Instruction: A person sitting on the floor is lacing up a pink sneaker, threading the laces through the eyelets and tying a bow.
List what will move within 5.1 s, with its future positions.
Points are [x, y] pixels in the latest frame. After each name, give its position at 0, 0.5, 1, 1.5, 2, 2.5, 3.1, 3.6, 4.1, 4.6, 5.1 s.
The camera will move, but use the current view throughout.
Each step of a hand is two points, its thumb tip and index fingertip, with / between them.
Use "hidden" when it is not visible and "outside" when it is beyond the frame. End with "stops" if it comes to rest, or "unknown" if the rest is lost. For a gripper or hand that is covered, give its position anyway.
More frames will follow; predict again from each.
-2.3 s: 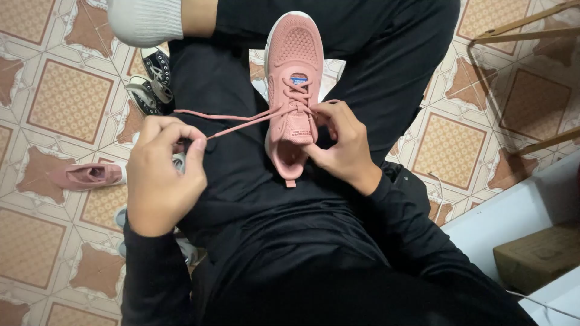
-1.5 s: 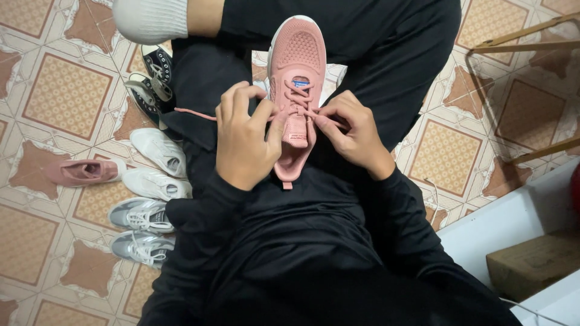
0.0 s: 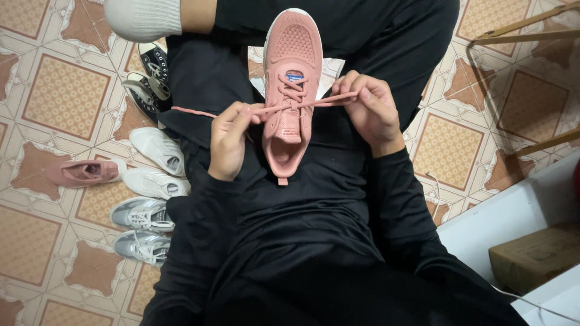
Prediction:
left hand: [248, 109]/[258, 127] [210, 101]/[224, 119] [259, 109]/[264, 117] [213, 100]/[225, 111] [276, 112]/[263, 98] [271, 113]/[267, 118] [243, 115]/[240, 123] [242, 109]/[243, 126] [234, 111]/[238, 129] stops
right hand: [362, 91]/[357, 103] [358, 96]/[354, 104] [348, 99]/[350, 95] [331, 99]/[335, 96] [326, 101]/[330, 98] [324, 102]/[327, 99] [313, 106]/[316, 100] [310, 110]/[312, 103] [308, 114]/[312, 106] [309, 111]/[313, 104] [309, 106]/[312, 99]

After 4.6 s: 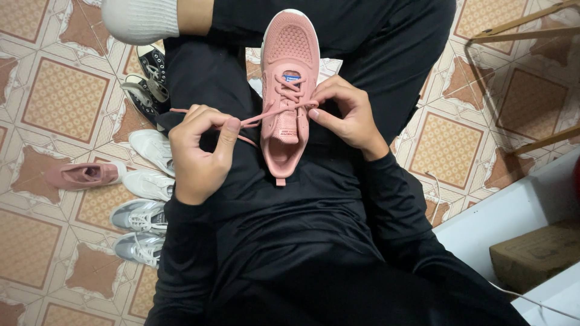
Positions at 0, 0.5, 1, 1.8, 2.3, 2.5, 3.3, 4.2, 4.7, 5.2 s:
pink sneaker: [288, 93] [289, 91] [289, 91] [290, 91] [287, 91] [301, 99] [295, 115] [296, 118] stops
pink shoelace: [285, 108] [285, 106] [285, 106] [281, 108] [278, 108] [270, 118] [238, 127] [259, 126] [255, 128] [254, 129]
left hand: [236, 112]/[239, 130] [234, 111]/[238, 127] [227, 110]/[232, 128] [203, 135]/[214, 152] [194, 148]/[199, 157] [179, 167]/[178, 173] [175, 125]/[171, 125] [241, 139]/[240, 131] [234, 137]/[234, 133] [227, 130]/[229, 131]
right hand: [308, 111]/[311, 104] [308, 106]/[310, 99] [308, 97]/[314, 95] [303, 102]/[305, 93] [288, 126]/[301, 91] [297, 135]/[313, 102] [291, 148]/[304, 117] [292, 151]/[303, 122] stops

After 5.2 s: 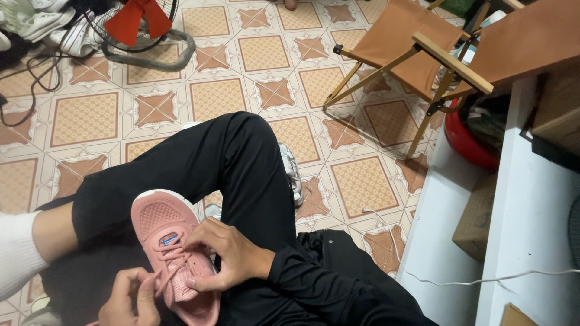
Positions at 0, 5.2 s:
pink sneaker: [175, 255] [183, 237]
right hand: [193, 281]/[189, 250] [195, 260]/[193, 229]

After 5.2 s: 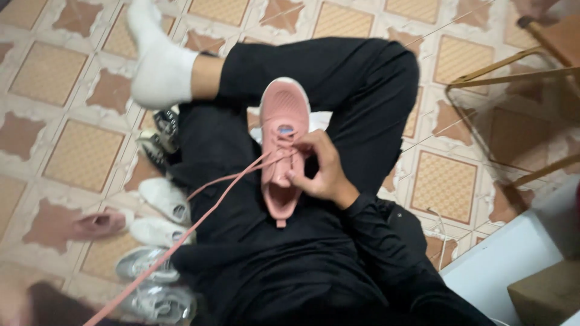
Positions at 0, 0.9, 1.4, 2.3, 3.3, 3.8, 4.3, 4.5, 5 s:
pink sneaker: [284, 147] [283, 140] [283, 138] [285, 139] stops
pink shoelace: hidden [267, 154] [278, 148] [284, 147] [287, 145] [288, 141] [290, 143] [291, 143] [218, 171]
right hand: [285, 172]/[294, 145] [286, 183]/[296, 149] [289, 171]/[287, 167] stops

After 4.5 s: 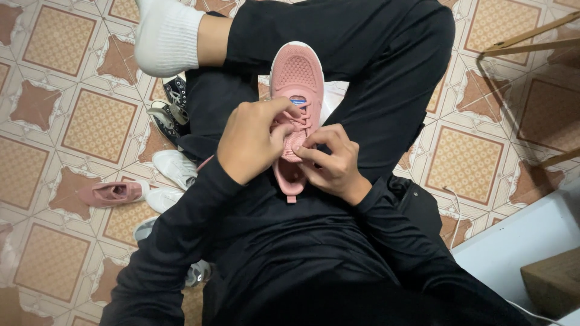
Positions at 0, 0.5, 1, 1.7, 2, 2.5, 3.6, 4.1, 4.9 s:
pink shoelace: [300, 122] [223, 148] [232, 144] [230, 153] [234, 150] [234, 148] [290, 127] stops
left hand: [290, 130]/[298, 118] [302, 134]/[298, 131] [312, 116]/[304, 130] [306, 131]/[298, 134] [310, 117]/[300, 133] [311, 133]/[300, 128] [271, 147]/[261, 135] [253, 149]/[249, 156] [245, 126]/[244, 127]
right hand: [295, 153]/[297, 152] [295, 154]/[295, 149] [295, 154]/[299, 152] [295, 156]/[298, 155] [293, 155]/[297, 156] [306, 151]/[312, 130] [320, 122]/[319, 119] [362, 100]/[363, 100] [421, 82]/[420, 90]

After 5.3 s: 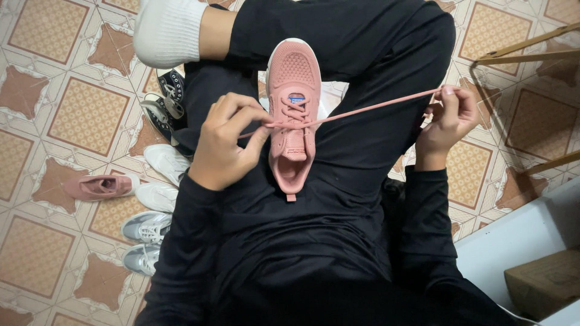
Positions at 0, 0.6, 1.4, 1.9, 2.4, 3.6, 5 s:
pink shoelace: [294, 125] [293, 125] [294, 124] [292, 124] [290, 124] [344, 131] [301, 126]
left hand: [268, 129]/[269, 122] [277, 132]/[278, 121] [272, 135]/[269, 130] [260, 137]/[260, 131] [253, 139]/[251, 136] [338, 132]/[333, 128] [444, 139]/[430, 142]
right hand: [451, 91]/[446, 94] [487, 91]/[482, 91] [532, 100]/[523, 101] [532, 100]/[524, 101] [540, 100]/[533, 101] outside/[576, 120] outside

